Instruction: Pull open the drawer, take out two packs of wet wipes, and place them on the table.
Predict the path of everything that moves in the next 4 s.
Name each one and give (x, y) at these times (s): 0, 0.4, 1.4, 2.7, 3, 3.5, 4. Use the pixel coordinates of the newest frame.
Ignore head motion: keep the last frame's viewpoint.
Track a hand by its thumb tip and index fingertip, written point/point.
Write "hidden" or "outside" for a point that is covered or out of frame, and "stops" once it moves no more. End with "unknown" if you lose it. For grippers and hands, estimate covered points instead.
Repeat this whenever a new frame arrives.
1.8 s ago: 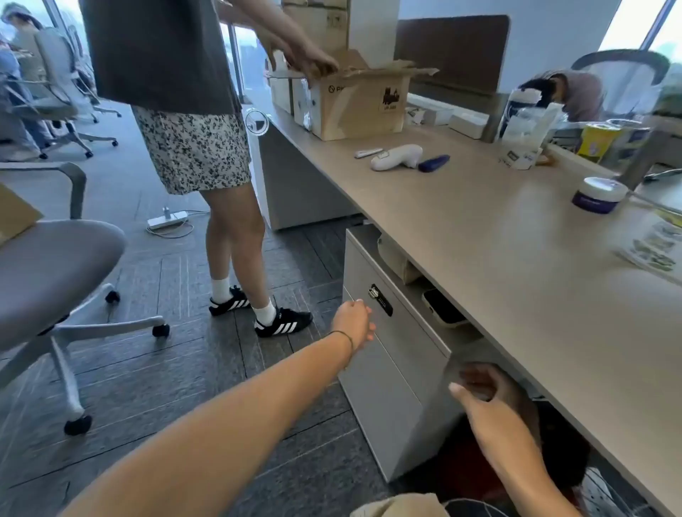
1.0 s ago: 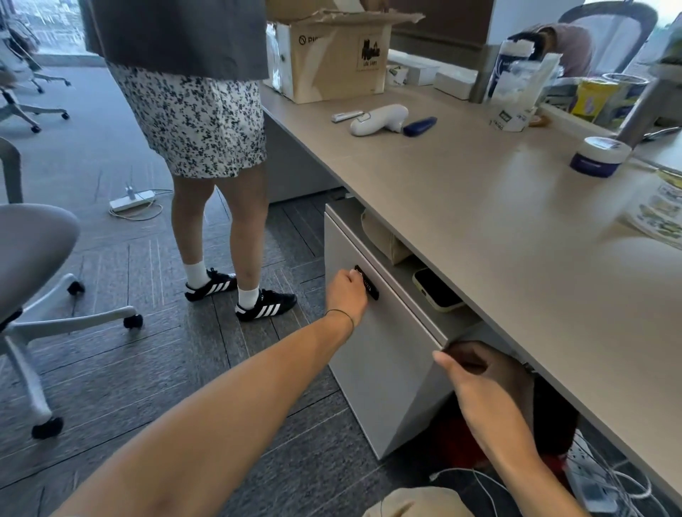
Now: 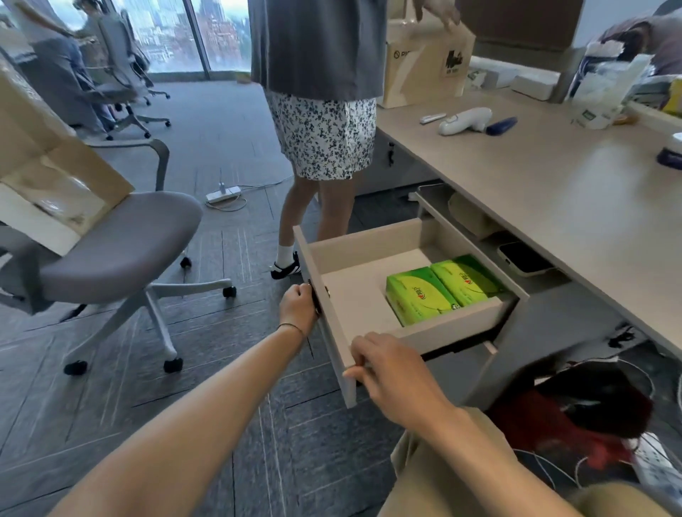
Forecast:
beige cabinet drawer: (389, 298) (371, 302) (376, 321) stops
green pack of wet wipes: (420, 296) (420, 296) (405, 297) (370, 297) (376, 275) (498, 184) (626, 226)
green pack of wet wipes: (467, 281) (467, 281) (467, 281) (403, 248) (430, 209) outside outside
left hand: (306, 285)/(313, 299) (276, 288)/(280, 287) (373, 323)/(420, 293) (372, 325)/(371, 266) (380, 305)/(368, 246) (524, 216)/(507, 123) outside
right hand: (345, 368)/(361, 366) (326, 366)/(337, 366) (466, 313)/(454, 313) (396, 273)/(411, 224) (428, 232)/(447, 159) outside outside

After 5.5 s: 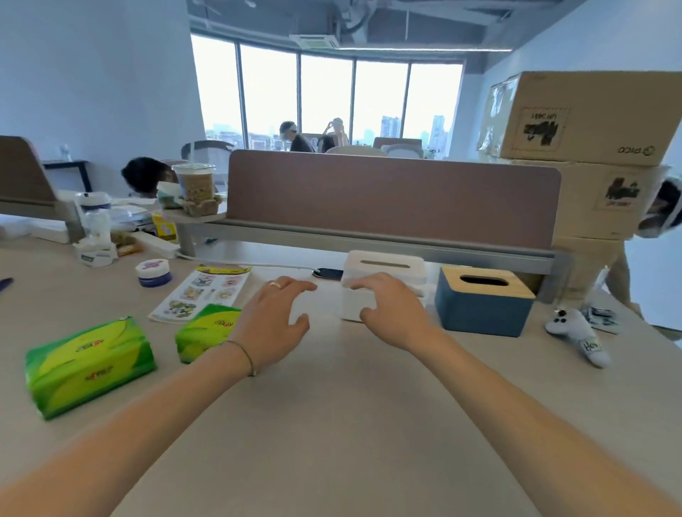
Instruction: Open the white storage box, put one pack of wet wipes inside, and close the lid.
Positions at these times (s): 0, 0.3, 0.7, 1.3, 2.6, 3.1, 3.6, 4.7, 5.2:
white storage box: (378, 296) (381, 303) (385, 305) (387, 342) (384, 355) (388, 342) stops
white slotted box lid: (384, 270) (384, 275) (384, 277) (386, 302) (388, 310) (387, 312) (384, 303) (526, 361) (534, 380)
left hand: (305, 314)/(313, 286) (359, 295)/(365, 274) (375, 297)/(378, 287) (383, 329)/(378, 316) (363, 356)/(348, 344) (365, 345)/(347, 342) (356, 331)/(340, 334) (538, 389)/(527, 396) (539, 407)/(531, 402)
right hand: (365, 311)/(351, 285) (402, 297)/(392, 282) (395, 303)/(391, 295) (405, 340)/(398, 325) (380, 352)/(379, 353) (378, 353)/(380, 348) (382, 335)/(370, 334) (591, 408)/(577, 389) (597, 423)/(578, 405)

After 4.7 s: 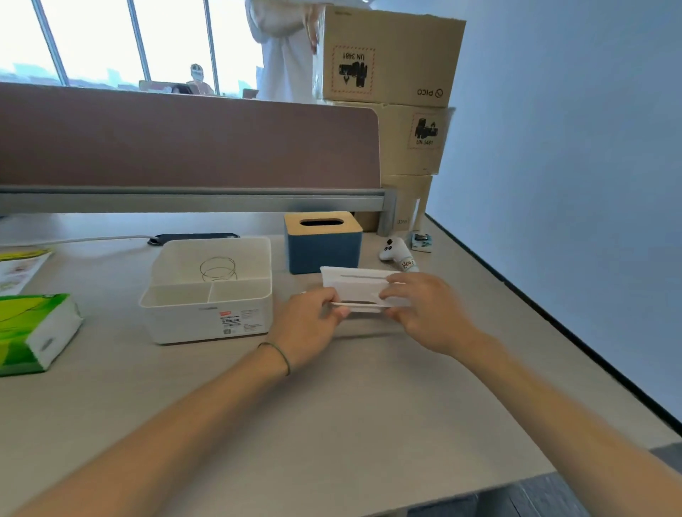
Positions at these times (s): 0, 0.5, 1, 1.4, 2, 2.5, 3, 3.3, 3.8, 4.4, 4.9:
green pack of wet wipes: (34, 333) (34, 333) (34, 333) (34, 333) (34, 333) (47, 338) (56, 294) (134, 239) (223, 239) (224, 257) (217, 255)
white slotted box lid: (362, 288) (373, 302) (372, 301) (364, 296) stops
left hand: (347, 306)/(340, 315) (355, 321)/(353, 319) (361, 317)/(348, 301) (311, 277)/(305, 256) (77, 278)/(76, 256) outside outside (59, 205)/(72, 197) (180, 211)/(187, 206) (192, 235)/(194, 231) (236, 222)/(242, 224)
right hand: (388, 311)/(381, 298) (397, 322)/(387, 312) (389, 322)/(383, 305) (327, 303)/(321, 260) (98, 307)/(90, 264) (6, 356)/(23, 288) (25, 314)/(30, 244) (130, 253)/(123, 194) (234, 249)/(222, 202) (238, 276)/(227, 228) (286, 249)/(278, 219)

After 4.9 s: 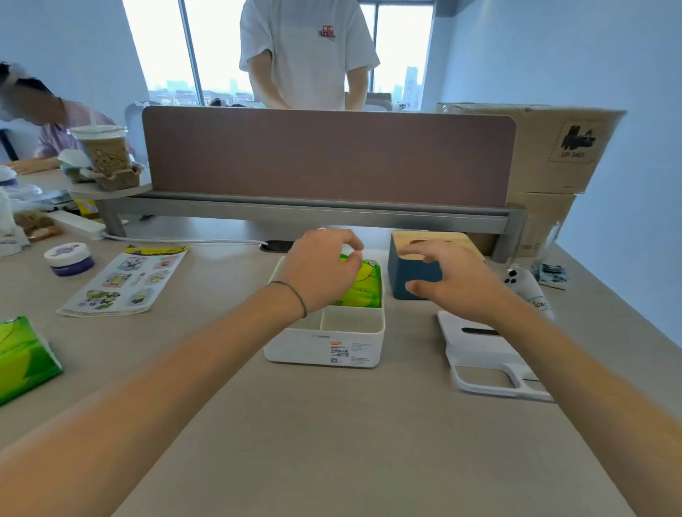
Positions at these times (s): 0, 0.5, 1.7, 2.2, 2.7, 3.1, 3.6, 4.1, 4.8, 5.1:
white slotted box lid: (492, 354) (525, 354) (479, 316) (348, 293) (314, 284) (311, 289) (314, 292) (323, 289) stops
left hand: (357, 249)/(361, 249) (488, 333)/(491, 319) (452, 310)/(460, 292) (331, 285)/(345, 269) (306, 284)/(318, 266) (301, 288)/(313, 272) (311, 291)/(319, 275) (314, 268)/(314, 254) (306, 272)/(313, 255) (277, 279)/(290, 269)
right hand: (405, 281)/(398, 246) (527, 356)/(503, 325) (481, 322)/(467, 296) (359, 293)/(353, 272) (335, 288)/(328, 269) (331, 292)/(323, 276) (337, 294)/(330, 278) (340, 274)/(349, 256) (342, 276)/(347, 255) (367, 285)/(366, 269)

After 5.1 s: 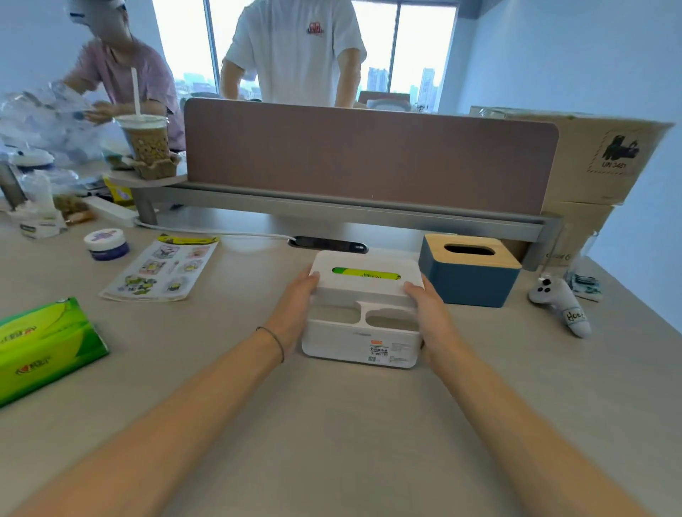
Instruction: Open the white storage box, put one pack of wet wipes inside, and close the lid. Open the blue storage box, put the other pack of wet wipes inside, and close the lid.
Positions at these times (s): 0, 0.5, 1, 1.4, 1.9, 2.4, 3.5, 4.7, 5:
white storage box: (362, 325) (338, 278) (334, 267) stops
white slotted box lid: (364, 288) (342, 251) (337, 242) stops
blue storage box: (469, 278) (469, 278) (469, 278) (469, 278) (469, 278) (467, 279) (452, 334) (475, 331) (475, 331)
wooden slotted box lid: (471, 250) (471, 250) (471, 250) (471, 250) (471, 250) (470, 251) (456, 296) (491, 267) (582, 325)
left hand: (316, 275)/(328, 266) (308, 227)/(307, 227) (300, 228)/(308, 217) (324, 201)/(322, 199) (445, 215)/(444, 201) (469, 271)/(440, 235) (441, 343)/(408, 264) (481, 307)/(449, 216) (585, 378)/(553, 289)
right hand: (406, 286)/(403, 270) (376, 249)/(390, 237) (364, 242)/(379, 225) (372, 214)/(388, 194) (451, 233)/(441, 241) (451, 247)/(453, 255) (430, 282)/(431, 293) (472, 254)/(472, 284) (566, 312)/(568, 328)

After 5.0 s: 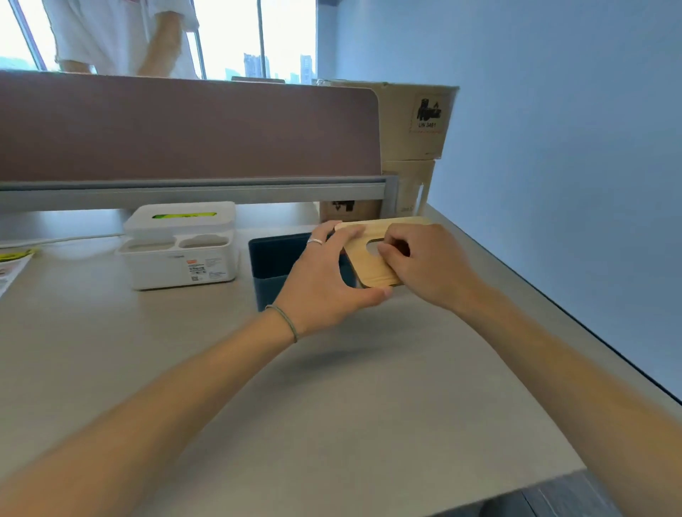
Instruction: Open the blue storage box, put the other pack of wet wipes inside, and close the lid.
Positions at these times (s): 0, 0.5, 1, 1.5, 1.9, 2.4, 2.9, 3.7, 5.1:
green pack of wet wipes: outside outside outside outside outside outside outside outside (310, 260)
wooden slotted box lid: (384, 250) (432, 319) (430, 327) stops
left hand: (390, 293)/(365, 227) (437, 355)/(412, 298) (432, 360)/(411, 309) (374, 325)/(374, 292) (182, 318)/(186, 288) outside outside outside (297, 273)/(289, 215)
right hand: (376, 244)/(381, 257) (426, 321)/(434, 327) (430, 330)/(431, 334) (382, 308)/(379, 301) (206, 312)/(196, 290) outside outside outside (325, 266)/(305, 219)

